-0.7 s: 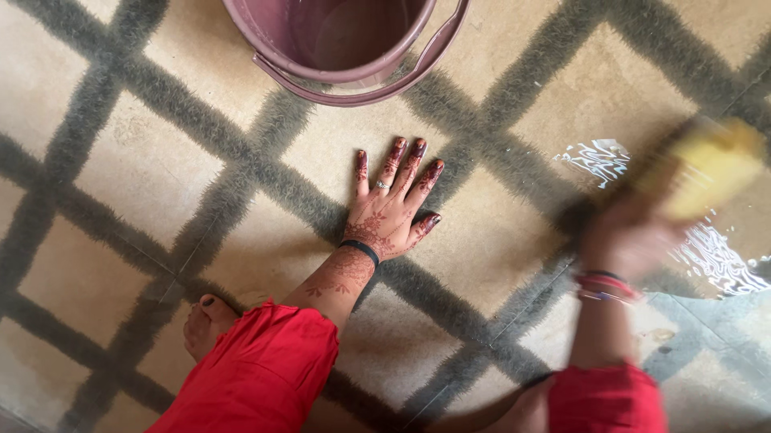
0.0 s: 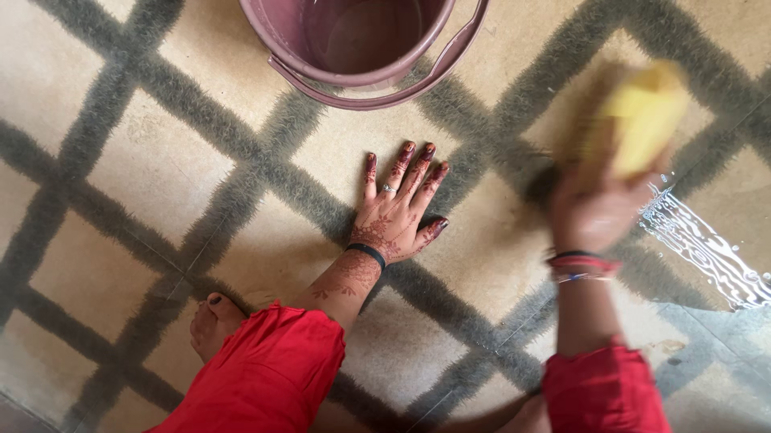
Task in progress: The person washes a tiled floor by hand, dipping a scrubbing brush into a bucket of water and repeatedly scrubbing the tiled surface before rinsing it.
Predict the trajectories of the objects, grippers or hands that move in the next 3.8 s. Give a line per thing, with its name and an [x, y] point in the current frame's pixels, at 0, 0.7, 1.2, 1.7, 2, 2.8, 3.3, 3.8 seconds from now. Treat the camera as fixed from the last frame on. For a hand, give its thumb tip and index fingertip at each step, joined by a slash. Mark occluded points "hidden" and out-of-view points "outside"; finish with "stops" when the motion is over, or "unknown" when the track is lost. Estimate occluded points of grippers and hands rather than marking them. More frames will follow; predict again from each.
yellow scrubbing brush: [635, 126] [488, 149] [473, 163] [470, 169] [656, 117] [500, 134] [553, 102] [632, 134]
left hand: [443, 222]/[446, 163] [442, 223]/[438, 163] [440, 221]/[438, 162] [439, 222]/[437, 170] [443, 220]/[446, 164] [441, 222]/[441, 168] [441, 219]/[444, 166] [422, 221]/[417, 178]
right hand: [591, 174]/[610, 134] [500, 187]/[494, 157] [494, 176]/[512, 145] [487, 195]/[477, 171] [606, 164]/[629, 128] [510, 177]/[504, 145] [539, 151]/[552, 121] [583, 187]/[609, 144]

